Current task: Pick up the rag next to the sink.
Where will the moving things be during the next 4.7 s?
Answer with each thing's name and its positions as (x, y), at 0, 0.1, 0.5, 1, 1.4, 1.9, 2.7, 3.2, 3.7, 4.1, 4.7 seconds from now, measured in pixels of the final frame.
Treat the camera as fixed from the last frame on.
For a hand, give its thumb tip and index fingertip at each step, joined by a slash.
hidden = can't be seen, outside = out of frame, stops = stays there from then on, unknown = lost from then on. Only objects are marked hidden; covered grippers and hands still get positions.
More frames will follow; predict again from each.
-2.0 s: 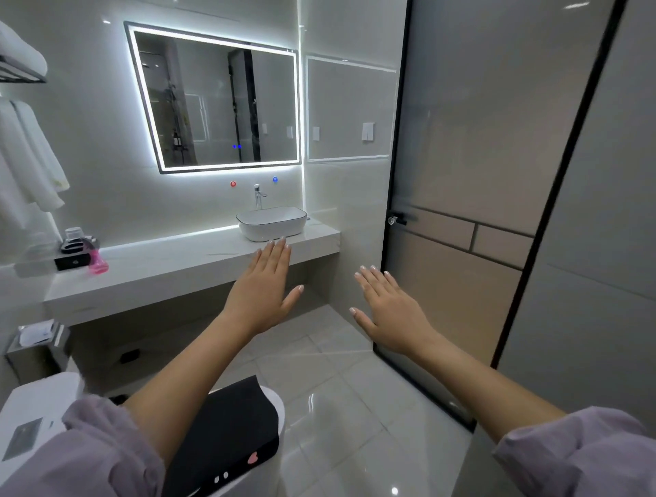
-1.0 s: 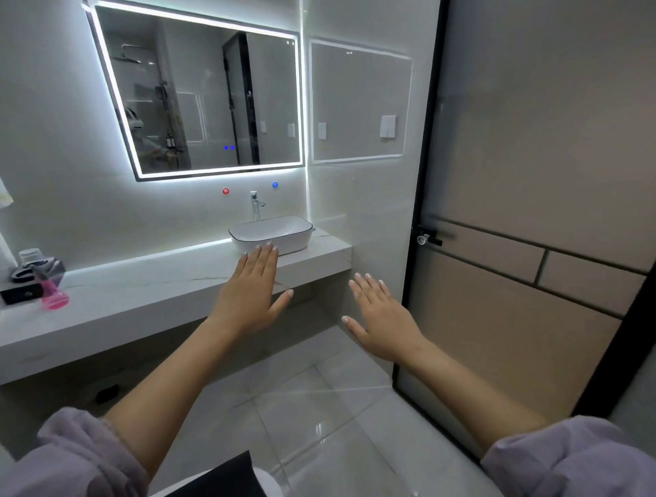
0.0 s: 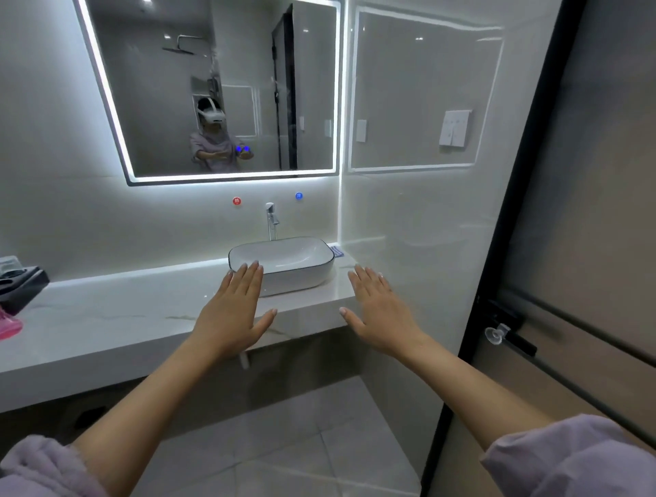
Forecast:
left hand: (276, 302)/(259, 258) (276, 285)/(261, 246) (279, 241)/(266, 213) (287, 222)/(276, 203) (294, 201)/(282, 184) (285, 200)/(275, 187) (273, 194)/(265, 182) (290, 199)/(283, 189) (314, 218)/(308, 211) (320, 231)/(314, 228) (321, 247)/(318, 247)
right hand: (342, 304)/(353, 265) (338, 285)/(349, 251) (324, 242)/(331, 218) (317, 219)/(320, 203) (316, 201)/(317, 187) (306, 200)/(308, 186) (293, 197)/(298, 184) (309, 199)/(313, 188) (329, 220)/(334, 213) (329, 236)/(335, 231) (334, 250)/(341, 247)

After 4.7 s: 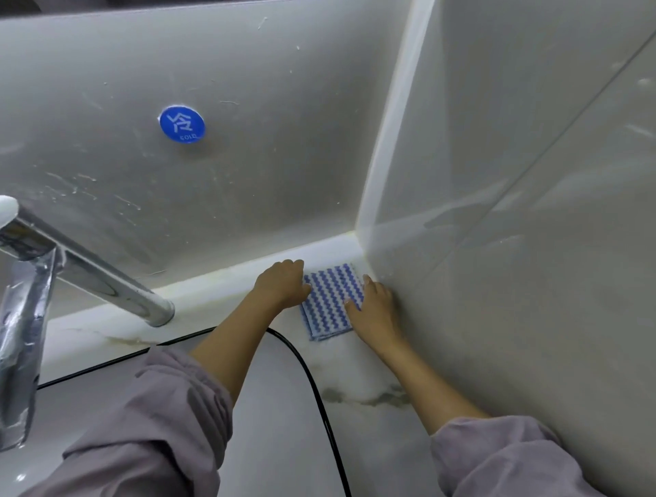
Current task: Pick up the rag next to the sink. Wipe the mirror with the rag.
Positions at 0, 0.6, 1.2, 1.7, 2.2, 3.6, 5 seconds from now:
blue and white zigzag rag: (332, 300) (331, 303) (332, 274) (267, 286) (106, 299) hidden hidden
left hand: (307, 282)/(299, 265) (306, 290)/(300, 286) (309, 247)/(312, 243) (203, 259)/(214, 243) outside unknown
right hand: (347, 297)/(367, 274) (347, 299)/(358, 294) (338, 263)/(336, 267) (275, 274)/(265, 267) (85, 284)/(71, 275) unknown

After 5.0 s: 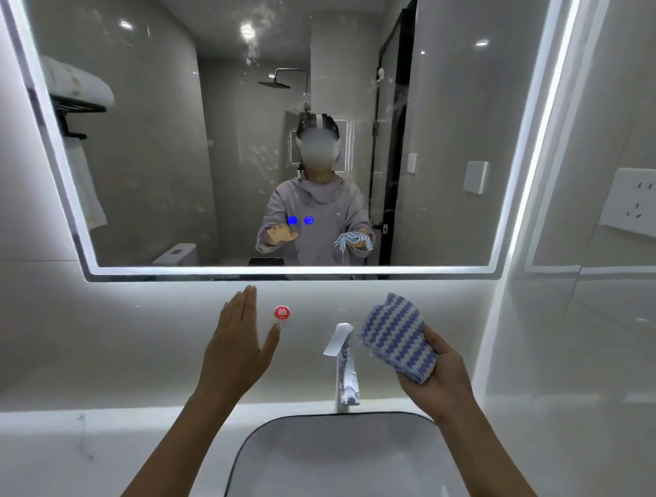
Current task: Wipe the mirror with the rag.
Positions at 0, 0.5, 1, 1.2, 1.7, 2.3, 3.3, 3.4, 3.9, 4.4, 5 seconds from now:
blue and white zigzag rag: (399, 337) (269, 335) (232, 311) (225, 307) (185, 301) (120, 285) (128, 188) (127, 195) (124, 238) (149, 230) (139, 244)
left hand: (279, 323)/(251, 287) (131, 321)/(116, 281) (95, 317)/(77, 279) (94, 311)/(72, 275) (57, 299)/(36, 265) (20, 280)/(10, 245) (51, 209)/(39, 174) (59, 206)/(47, 170) (93, 190)/(81, 156) (97, 188)/(81, 155) (99, 189)/(78, 155)
right hand: (418, 325)/(393, 321) (294, 325)/(268, 319) (256, 297)/(231, 296) (250, 294)/(225, 292) (206, 290)/(185, 288) (132, 275)/(128, 268) (107, 213)/(112, 186) (103, 222)/(110, 193) (107, 263)/(106, 239) (136, 246)/(132, 226) (121, 264)/(118, 241)

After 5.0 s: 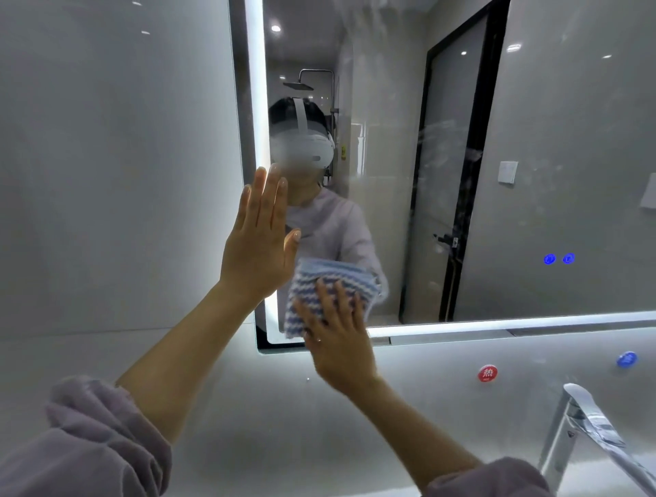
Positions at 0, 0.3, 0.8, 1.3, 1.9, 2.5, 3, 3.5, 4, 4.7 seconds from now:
blue and white zigzag rag: (330, 297) (299, 323) (460, 257) (377, 298) (507, 273) (400, 201) (529, 195) (405, 200) (488, 141) (363, 157)
right hand: (307, 328)/(303, 294) (286, 353)/(275, 321) (427, 272)/(447, 240) (352, 328)/(352, 294) (475, 271)/(504, 254) (368, 233)/(370, 195) (492, 207)/(516, 179) (369, 228)/(375, 190) (448, 166)/(465, 129) (328, 191)/(331, 148)

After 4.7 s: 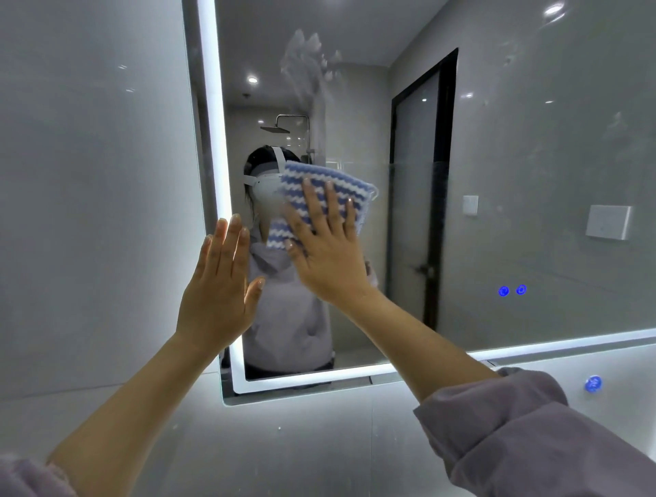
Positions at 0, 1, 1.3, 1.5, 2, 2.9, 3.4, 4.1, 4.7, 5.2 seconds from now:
blue and white zigzag rag: (321, 205) (437, 204) (339, 245) (330, 251) (447, 227) (304, 174) (416, 133) (274, 135) (393, 110) (274, 120)
right hand: (289, 237)/(291, 198) (401, 209)/(427, 182) (305, 273)/(314, 236) (300, 282)/(306, 245) (415, 240)/(437, 211) (273, 207)/(270, 167) (379, 157)/(397, 120) (243, 168)/(243, 124) (354, 125)/(375, 86) (242, 155)/(238, 108)

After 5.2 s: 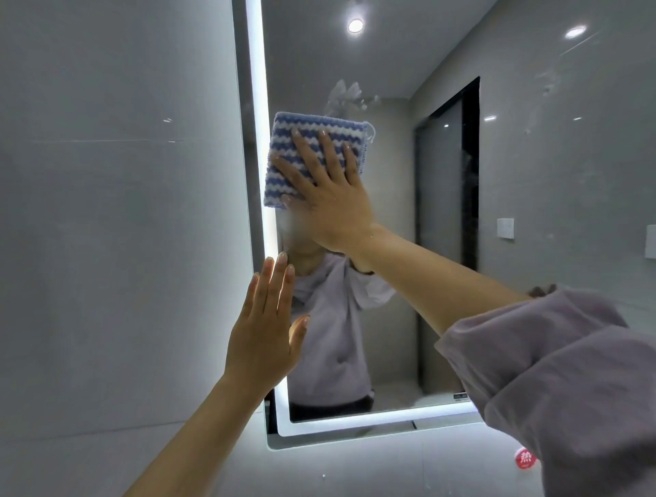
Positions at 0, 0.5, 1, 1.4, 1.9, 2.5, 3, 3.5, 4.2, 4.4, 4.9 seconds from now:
blue and white zigzag rag: (317, 162) (415, 146) (416, 144) (402, 147) (331, 118) (430, 89) (304, 87) (448, 74) (319, 72) (358, 65) (444, 106)
left hand: (314, 313)/(288, 269) (314, 314)/(288, 269) (303, 202)/(274, 152) (309, 199)/(272, 156) (313, 201)/(275, 151) stops
right hand: (287, 196)/(284, 154) (378, 171)/(387, 129) (379, 173)/(387, 129) (364, 176)/(370, 132) (304, 149)/(297, 105) (392, 106)/(408, 66) (267, 123)/(268, 71) (411, 85)/(431, 47) (288, 108)/(286, 58) (324, 98)/(325, 48) (404, 125)/(426, 84)

